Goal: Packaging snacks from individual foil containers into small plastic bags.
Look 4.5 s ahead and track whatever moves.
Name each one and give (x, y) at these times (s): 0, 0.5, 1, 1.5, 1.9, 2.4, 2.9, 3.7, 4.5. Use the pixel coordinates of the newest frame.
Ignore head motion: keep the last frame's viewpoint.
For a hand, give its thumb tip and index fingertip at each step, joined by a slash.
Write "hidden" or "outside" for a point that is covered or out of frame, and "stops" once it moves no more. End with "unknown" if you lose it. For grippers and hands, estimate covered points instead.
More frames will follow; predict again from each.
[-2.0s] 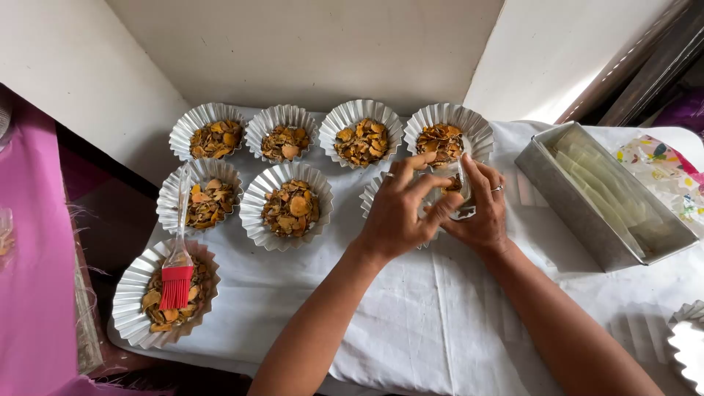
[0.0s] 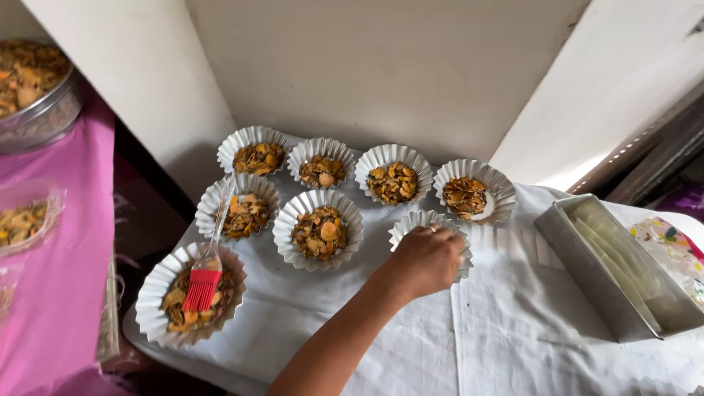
red silicone brush with clear handle: (210, 256) (210, 256) (210, 256) (210, 256) (210, 256) (210, 256) (207, 241) (184, 200) (363, 210)
fluted metal tin: (430, 244) (430, 247) (430, 247) (439, 254) (471, 258) (480, 257) (488, 258) stops
fluted metal tin of dried slices: (318, 229) (318, 229) (317, 225) (339, 231) (379, 239) (389, 244) stops
dried orange slice: (329, 231) (329, 231) (329, 231) (329, 231) (329, 231) (329, 231) (329, 231) hidden (418, 214)
left hand: (459, 258)/(458, 251) (391, 238)/(389, 228) (366, 230)/(347, 229) (385, 248)/(373, 247) (425, 269)/(410, 264) (235, 239)/(208, 237) (209, 263)/(188, 254) (227, 228)/(212, 224) (387, 216)/(379, 211)

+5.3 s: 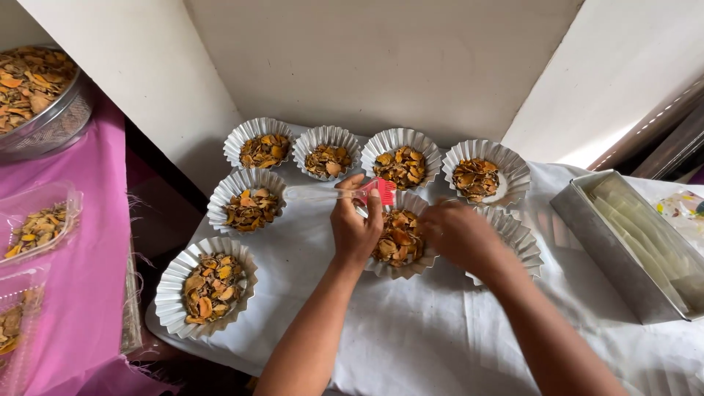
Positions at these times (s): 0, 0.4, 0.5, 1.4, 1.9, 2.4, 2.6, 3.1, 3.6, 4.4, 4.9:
red silicone brush with clear handle: (347, 194) (341, 191) (341, 198) (353, 200) (353, 201) (390, 222) (358, 205) (359, 199) (382, 210) (359, 201) (343, 202)
dried orange slice: (458, 229) (484, 247) (484, 247) (484, 247) (484, 247) (484, 247) (484, 247) (484, 247) hidden hidden hidden
dried orange slice: hidden (406, 225) (412, 221) (495, 249) (495, 249) (495, 249) (495, 249) (495, 249) hidden hidden hidden
dried orange slice: hidden hidden hidden hidden (417, 215) (434, 210) (475, 216) (509, 268) hidden hidden hidden
left hand: (375, 193)/(364, 179) (377, 191)/(365, 176) (378, 197)/(367, 182) (382, 198)/(376, 187) (389, 203)/(382, 190) (410, 217)/(406, 208) (388, 204)/(382, 197) (379, 194)/(372, 188) (395, 206)/(390, 198) (379, 192)/(370, 185) (373, 190)/(362, 182)
right hand: (425, 230)/(422, 224) (406, 229)/(408, 224) (413, 222)/(413, 219) (468, 231)/(473, 231) (424, 223)/(422, 221) (433, 213)/(433, 206) (484, 219)/(493, 228) (411, 235)/(406, 228) (425, 202)/(421, 194) (432, 232)/(438, 221) (410, 255)/(417, 242)

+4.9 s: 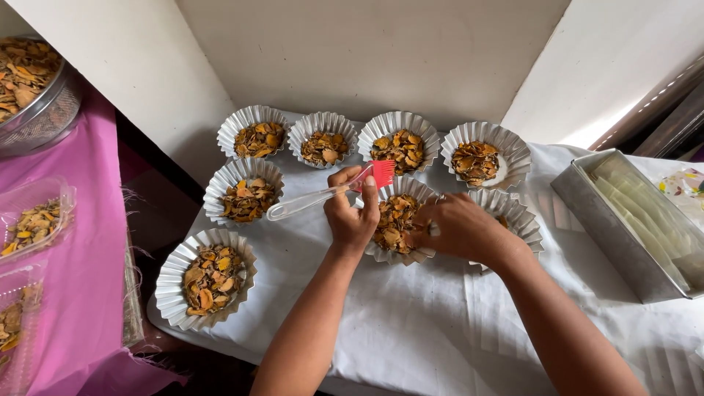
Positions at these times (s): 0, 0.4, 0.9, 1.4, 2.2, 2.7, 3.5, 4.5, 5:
red silicone brush with clear handle: (337, 190) (337, 186) (352, 208) (355, 199) (362, 212) (344, 195) (355, 210) (347, 195) (348, 199)
left hand: (371, 178)/(360, 170) (368, 177)/(359, 169) (389, 198)/(381, 187) (386, 188)/(377, 177) (402, 205)/(396, 195) (376, 185)/(368, 177) (395, 203)/(386, 192) (382, 188)/(372, 180) (387, 194)/(377, 185)
right hand: (410, 243)/(417, 230) (405, 209)/(409, 207) (429, 191)/(425, 193) (507, 216)/(512, 230) (430, 202)/(425, 199) (476, 217)/(480, 217) (429, 198)/(425, 198) (409, 227)/(408, 212) (419, 204)/(412, 198)

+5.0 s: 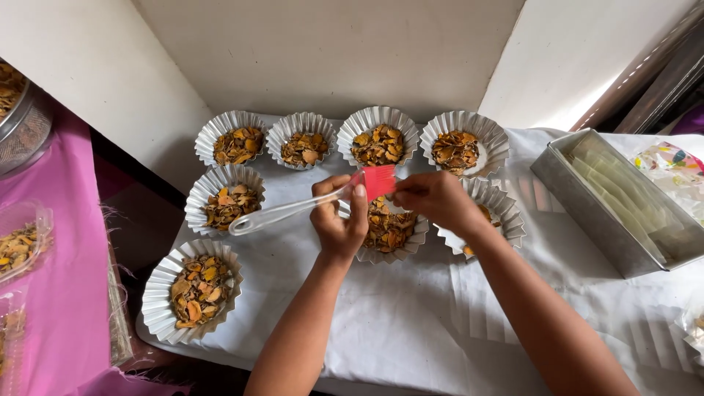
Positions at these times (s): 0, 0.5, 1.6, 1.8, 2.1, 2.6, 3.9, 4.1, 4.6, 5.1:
red silicone brush with clear handle: (324, 199) (336, 205) (349, 190) (340, 191) (342, 191) (342, 195) (354, 198) (352, 197) (349, 195) (339, 203)
fluted metal tin: (479, 218) (479, 218) (538, 222) stops
left hand: (363, 191)/(353, 183) (369, 193)/(361, 184) (376, 187)/(371, 183) (370, 183)/(364, 179) (372, 185)/(365, 178) (375, 187)/(368, 180) (384, 195)/(378, 188) (382, 194)/(376, 187) (382, 189)/(376, 185) (378, 195)/(372, 189)
right hand: (398, 198)/(391, 193) (425, 186)/(418, 173) (468, 211)/(476, 207) (430, 214)/(432, 207) (425, 210)/(425, 210) (423, 205)/(421, 197) (535, 217)/(529, 219) (509, 201)/(519, 204) (424, 224)/(427, 220) (426, 191)/(424, 184)

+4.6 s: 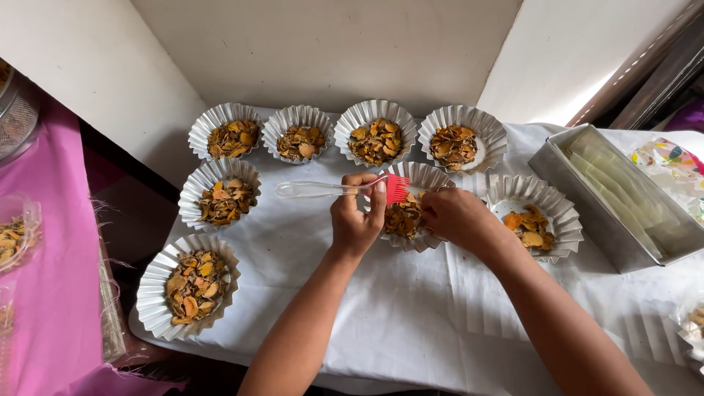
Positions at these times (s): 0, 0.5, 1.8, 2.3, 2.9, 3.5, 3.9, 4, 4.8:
red silicone brush with clear handle: (348, 189) (337, 196) (352, 206) (347, 195) (344, 192) (346, 191) (353, 200) (360, 193) (343, 190)
left hand: (381, 183)/(375, 179) (377, 189)/(371, 183) (388, 195)/(382, 189) (381, 188)/(376, 181) (377, 181)/(371, 176) (381, 184)/(374, 177) (391, 192)/(382, 185) (394, 190)/(386, 184) (375, 180)/(370, 178)
right hand: (422, 218)/(425, 215) (425, 185)/(423, 178) (421, 194)/(419, 186) (443, 189)/(442, 180) (435, 211)/(430, 196) (422, 191)/(422, 186) (428, 186)/(430, 183) (428, 188)/(429, 185) (424, 194)/(423, 192)

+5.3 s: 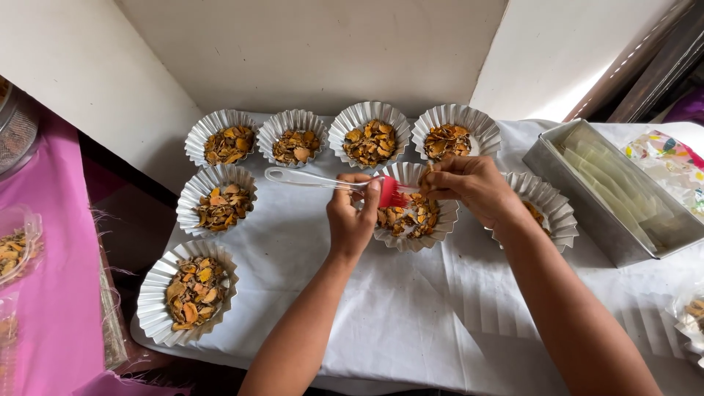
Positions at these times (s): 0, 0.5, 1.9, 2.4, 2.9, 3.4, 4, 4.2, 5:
red silicone brush with clear handle: (341, 185) (337, 184) (345, 191) (352, 191) (343, 191) (338, 195) (354, 194) (343, 195) (333, 193)
right hand: (428, 176)/(430, 174) (520, 196)/(536, 210) (426, 192)/(428, 181) (537, 206)/(526, 205) (411, 234)/(417, 209) (423, 204)/(419, 200) (430, 185)/(429, 182) (500, 189)/(501, 191) (398, 219)/(400, 216)

